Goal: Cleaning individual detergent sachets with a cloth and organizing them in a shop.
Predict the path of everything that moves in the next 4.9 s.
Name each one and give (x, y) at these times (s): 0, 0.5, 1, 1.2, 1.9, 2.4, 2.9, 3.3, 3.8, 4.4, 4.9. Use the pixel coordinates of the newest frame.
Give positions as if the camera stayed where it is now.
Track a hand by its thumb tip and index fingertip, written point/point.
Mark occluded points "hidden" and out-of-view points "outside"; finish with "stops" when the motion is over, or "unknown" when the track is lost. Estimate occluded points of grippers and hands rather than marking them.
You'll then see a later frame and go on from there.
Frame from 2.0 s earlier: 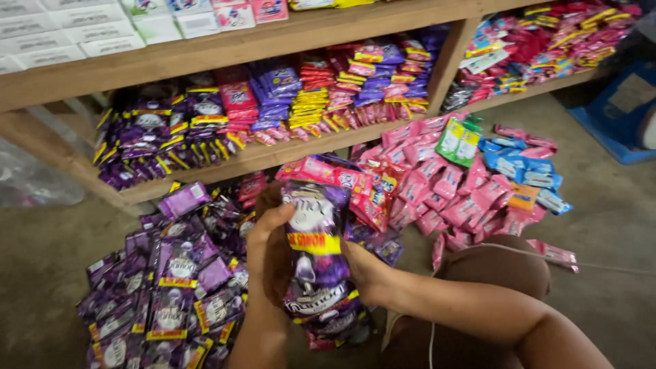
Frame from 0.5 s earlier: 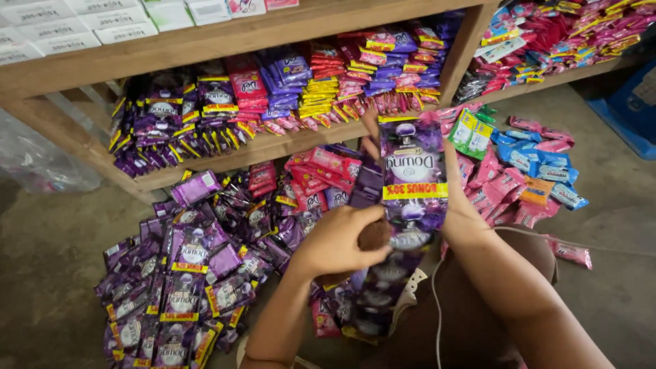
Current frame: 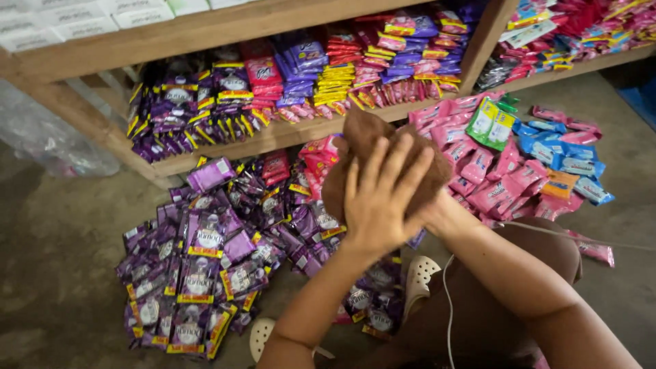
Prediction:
strip of purple Downy sachets: (381, 275) (385, 264) (393, 205) (391, 205) (378, 219) (430, 186) (394, 202) (389, 171) (404, 171) (394, 172) (380, 137)
brown cloth: (381, 164) (378, 157) (385, 173) (358, 153) (341, 173) (362, 176) (362, 144) (383, 181) (393, 192) (342, 198) (369, 161)
left hand: (435, 202)/(427, 147) (414, 188)/(411, 153) (413, 193)/(411, 169) (373, 166)/(366, 148) (380, 174)/(358, 139) (390, 193)/(374, 162) (379, 154)/(374, 130) (412, 180)/(411, 156) (419, 195)/(420, 185) (342, 164)/(338, 163) (401, 171)/(405, 151)
right hand: (404, 151)/(389, 156) (393, 151)/(384, 156) (404, 146)/(397, 150) (407, 142)/(396, 145) (397, 136)/(385, 145) (423, 153)/(412, 159) (438, 198)/(427, 200) (446, 220)/(436, 219) (400, 153)/(392, 153) (403, 173)/(400, 169) (382, 180)/(358, 152)

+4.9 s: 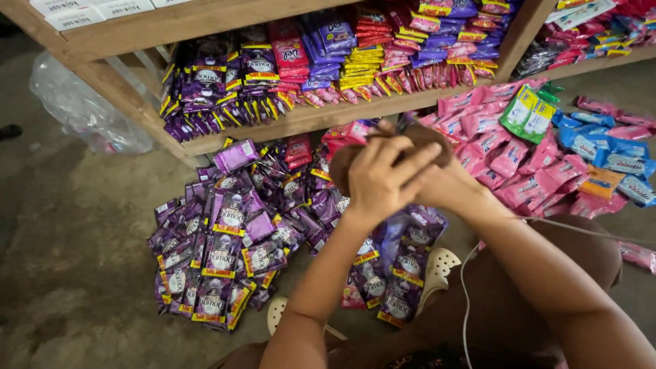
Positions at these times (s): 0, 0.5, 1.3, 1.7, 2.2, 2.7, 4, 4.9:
strip of purple Downy sachets: (408, 128) (414, 145) (411, 161) (420, 156) (398, 159) (423, 148) (413, 154) (413, 144)
brown cloth: (395, 154) (400, 172) (391, 164) (390, 156) (370, 169) (375, 186) (382, 180) (395, 167)
left hand: (428, 165)/(433, 144) (440, 173)/(443, 156) (397, 142)/(392, 131) (425, 170)/(391, 125) (392, 160)/(373, 135) (394, 189)/(386, 160) (429, 175)/(422, 167) (415, 163)/(408, 154)
right hand: (407, 173)/(383, 143) (405, 180)/(392, 157) (406, 193)/(406, 183) (411, 192)/(416, 187) (391, 199)/(399, 201) (443, 111)/(426, 107) (430, 147)/(415, 139) (433, 138)/(415, 141)

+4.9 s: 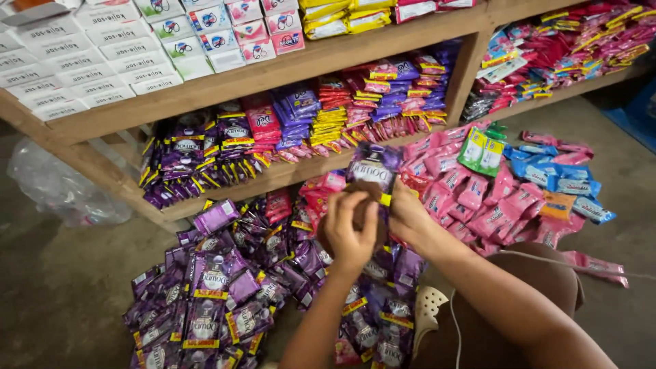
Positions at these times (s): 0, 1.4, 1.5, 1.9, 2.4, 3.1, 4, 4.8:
strip of purple Downy sachets: (376, 184) (367, 183) (360, 187) (371, 231) (350, 196) (412, 190) (391, 235) (380, 218)
brown cloth: (359, 208) (356, 216) (350, 220) (328, 194) (322, 204) (388, 201) (349, 203) (353, 218)
left hand: (375, 203)/(368, 195) (393, 210)/(387, 199) (384, 208)/(379, 199) (355, 191)/(334, 169) (337, 181)/(326, 175) (413, 220)/(399, 190) (381, 192)/(380, 179) (374, 194)/(359, 174)
right hand: (393, 178)/(378, 182) (395, 168)/(364, 185) (389, 166)/(356, 185) (378, 170)/(364, 188) (376, 200)/(353, 227) (449, 136)/(385, 138) (400, 162)/(370, 181) (402, 173)/(371, 192)

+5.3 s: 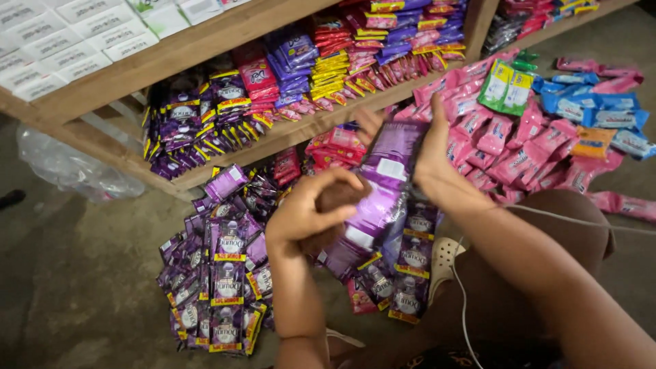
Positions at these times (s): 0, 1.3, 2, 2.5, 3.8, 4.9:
strip of purple Downy sachets: (377, 195) (385, 157) (391, 176) (359, 190) (384, 164) (332, 218)
brown cloth: (330, 210) (365, 196) (360, 179) (315, 190) (333, 192) (277, 189)
left hand: (360, 212)/(362, 185) (415, 174)/(410, 162) (386, 159)/(362, 140) (352, 189)/(341, 163) (382, 165)/(374, 157) (301, 174)/(269, 149)
right hand: (428, 87)/(384, 108) (397, 111)/(353, 118) (424, 92)/(375, 122) (421, 110)/(369, 132) (424, 102)/(368, 130) (380, 152)/(334, 184)

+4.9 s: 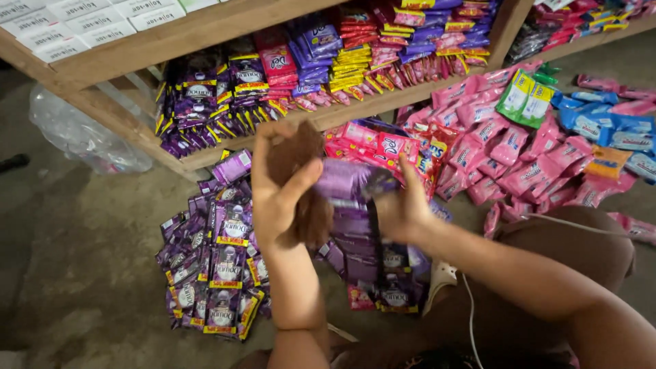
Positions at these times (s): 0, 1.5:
strip of purple Downy sachets: (351, 210) (403, 185)
brown cloth: (301, 174) (359, 168)
left hand: (329, 162)/(297, 133) (377, 146)/(372, 141)
right hand: (403, 148)/(350, 177) (467, 90)/(388, 98)

